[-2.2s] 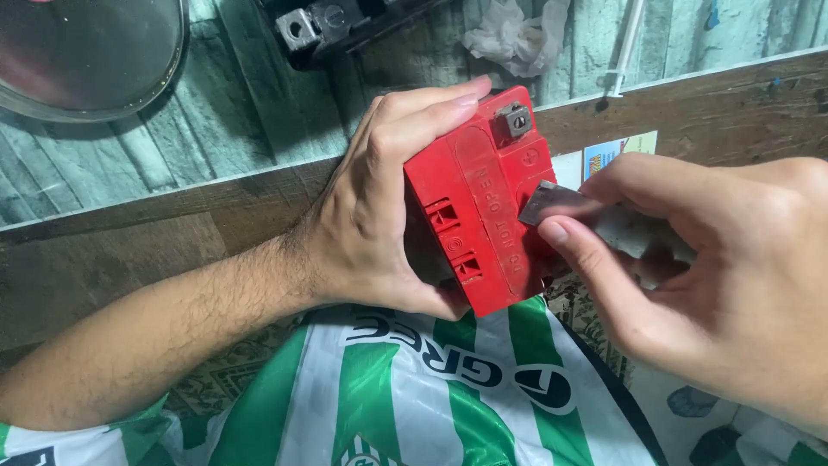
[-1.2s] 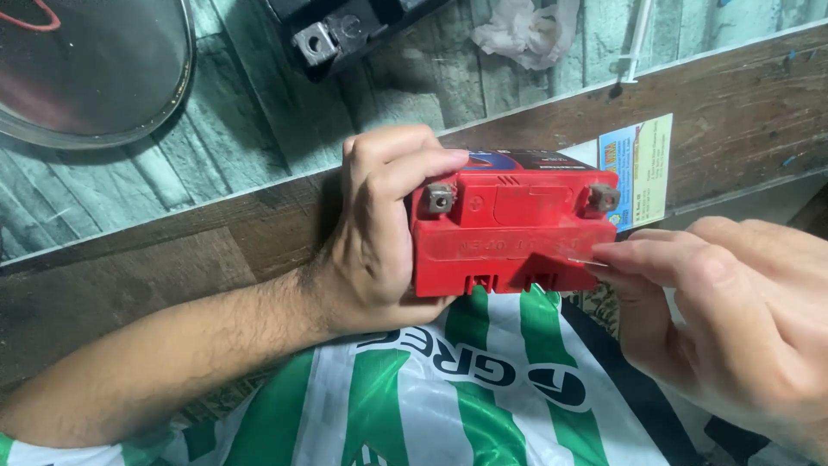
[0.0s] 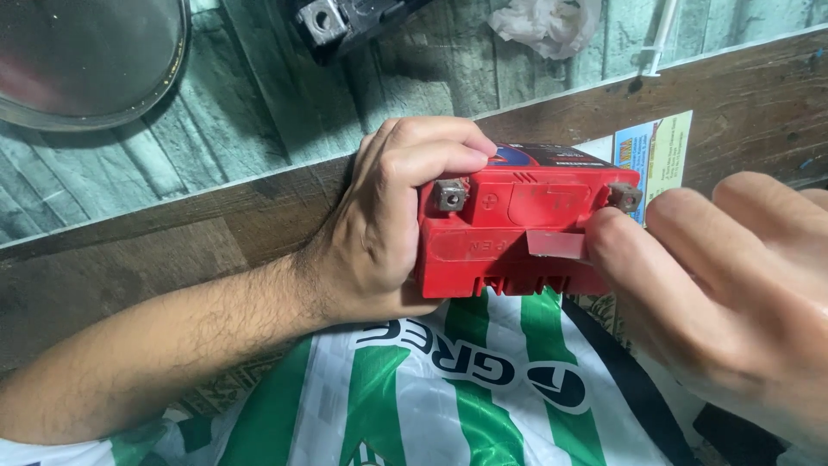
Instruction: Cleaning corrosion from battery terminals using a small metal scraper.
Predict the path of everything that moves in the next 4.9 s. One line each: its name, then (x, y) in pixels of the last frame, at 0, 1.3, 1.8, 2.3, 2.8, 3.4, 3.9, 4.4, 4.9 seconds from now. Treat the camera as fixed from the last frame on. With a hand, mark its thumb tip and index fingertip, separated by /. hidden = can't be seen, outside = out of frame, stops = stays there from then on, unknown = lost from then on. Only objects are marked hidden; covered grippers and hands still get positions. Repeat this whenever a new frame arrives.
red-topped battery: (523, 223) (539, 237) (534, 230) stops
flat metal scraper blade: (560, 245) (569, 231) (584, 230) (563, 237) (564, 235) (573, 245) (611, 243) (628, 221) (678, 238)
left hand: (508, 266)/(470, 161) (525, 284)/(484, 170) (508, 248)/(481, 164) (527, 280)/(481, 165) (523, 283)/(481, 167) (523, 272)/(482, 164) (507, 249)/(481, 166) (510, 255)/(486, 167) (513, 258)/(482, 165)
right hand: (630, 233)/(626, 238) (653, 262)/(647, 243) (666, 227)/(674, 259) (627, 252)/(630, 246) (631, 255)/(627, 251) (641, 236)/(660, 270) (716, 274)/(703, 276) (678, 218)/(685, 257) (676, 246)/(725, 288)

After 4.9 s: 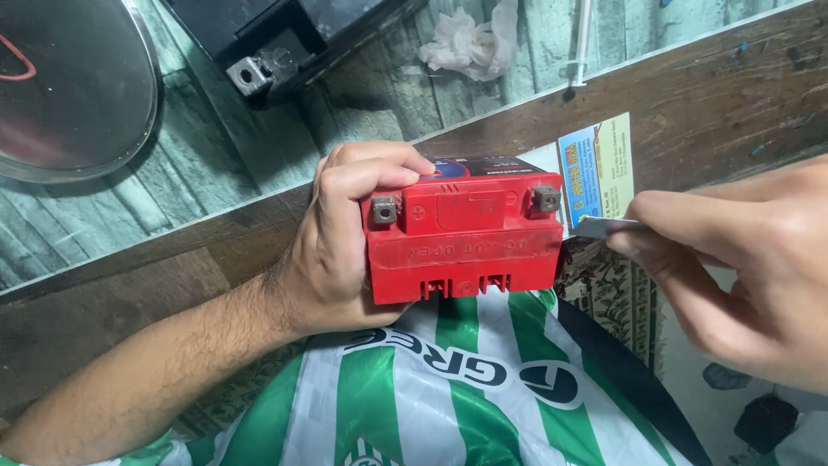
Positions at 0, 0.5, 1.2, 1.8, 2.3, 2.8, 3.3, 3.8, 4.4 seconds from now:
flat metal scraper blade: (608, 228) (601, 223) (599, 223) (591, 228) (589, 209) (583, 234) (591, 216) (600, 210) (594, 227)
left hand: (451, 259)/(401, 177) (451, 299)/(393, 180) (452, 306)/(392, 181) (459, 290)/(394, 184) (456, 266)/(395, 185) (451, 260)/(396, 184) (450, 269)/(391, 186) stops
right hand: (605, 236)/(657, 271) (613, 227)/(681, 285) (614, 229)/(683, 289) (603, 241)/(665, 309) (601, 218)/(653, 271) (592, 263)/(640, 305) (597, 235)/(627, 276) (612, 225)/(668, 279) (616, 243)/(666, 307)

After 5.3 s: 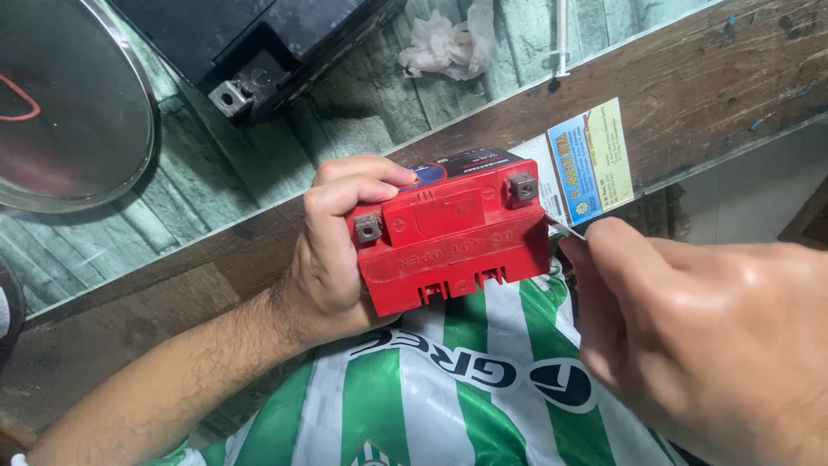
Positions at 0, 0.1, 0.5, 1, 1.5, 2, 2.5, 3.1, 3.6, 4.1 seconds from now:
red-topped battery: (449, 232) (450, 233) (449, 235) (449, 236) (450, 237) (450, 237) (454, 235) (452, 237) (484, 239) (468, 246)
flat metal scraper blade: (567, 230) (570, 221) (576, 203) (579, 209) (590, 214) (587, 209) (569, 225) (574, 202) (623, 218) (608, 175)
left hand: (445, 268)/(379, 195) (446, 265)/(380, 195) (444, 267)/(380, 196) (450, 277)/(383, 198) (451, 279)/(382, 196) (450, 278)/(382, 196) (448, 268)/(384, 196) (449, 273)/(381, 198) (480, 293)/(401, 227) (461, 316)/(416, 173)
right hand: (582, 248)/(639, 300) (590, 239)/(653, 293) (573, 222)/(604, 279) (584, 221)/(635, 274) (592, 238)/(617, 291) (599, 221)/(656, 274) (587, 246)/(639, 293) (576, 224)/(600, 269) (614, 231)/(610, 217) (596, 182)/(559, 194)

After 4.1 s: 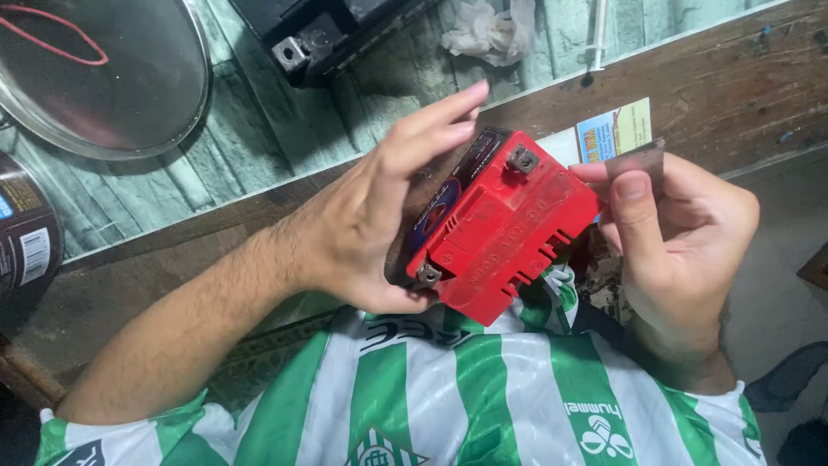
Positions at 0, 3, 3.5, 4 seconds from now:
flat metal scraper blade: (635, 168) (533, 206) hidden hidden
left hand: (481, 293)/(457, 145) (479, 242)/(446, 143) (473, 219)/(468, 134) (468, 226)/(468, 148)
right hand: (624, 172)/(585, 187) (565, 216)/(586, 192) unknown

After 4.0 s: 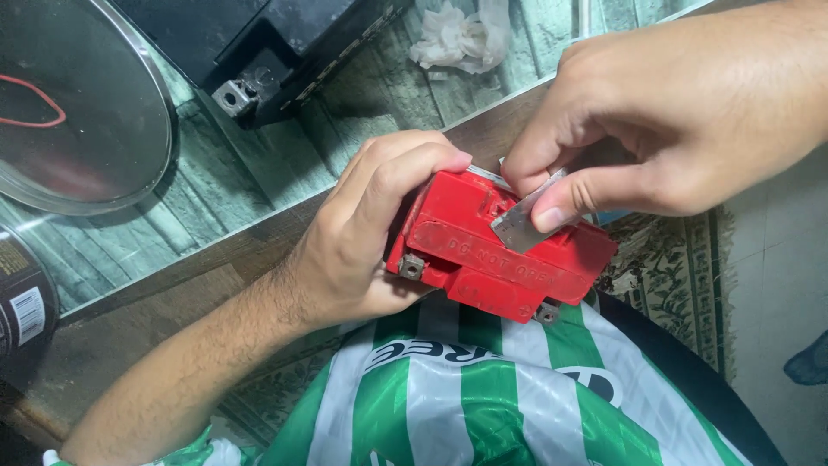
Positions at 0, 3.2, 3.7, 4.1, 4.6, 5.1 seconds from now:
flat metal scraper blade: hidden hidden hidden hidden (538, 230) (526, 246)
left hand: (462, 246)/(453, 160) (472, 243)/(457, 155) (479, 247)/(462, 152) (480, 243)/(465, 152) (480, 257)/(465, 162) (482, 258)/(470, 167)

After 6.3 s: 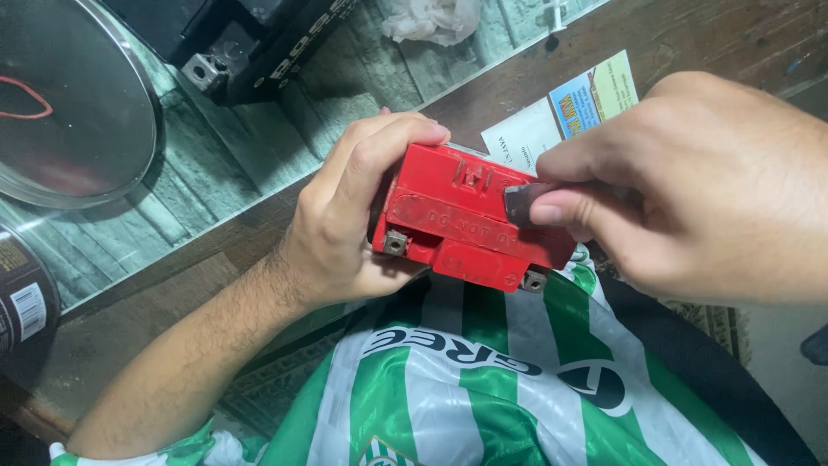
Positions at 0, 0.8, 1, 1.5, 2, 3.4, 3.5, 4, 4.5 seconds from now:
flat metal scraper blade: (528, 202) (522, 205) (528, 215) (529, 213) (548, 205) (559, 217) (558, 223) (554, 218) (543, 227)
left hand: (451, 220)/(425, 136) (449, 221)/(427, 134) (448, 224)/(424, 133) (447, 226)/(424, 136) (446, 223)/(423, 135) (453, 235)/(426, 140) (456, 237)/(428, 140) (454, 228)/(424, 137) (452, 227)/(423, 138)
right hand: (543, 203)/(600, 228) (547, 206)/(563, 202) (546, 201)/(577, 208) (566, 200)/(594, 216) (565, 208)/(622, 238) (578, 229)/(634, 219) (577, 231)/(635, 227) (565, 226)/(617, 263) (566, 219)/(612, 231)

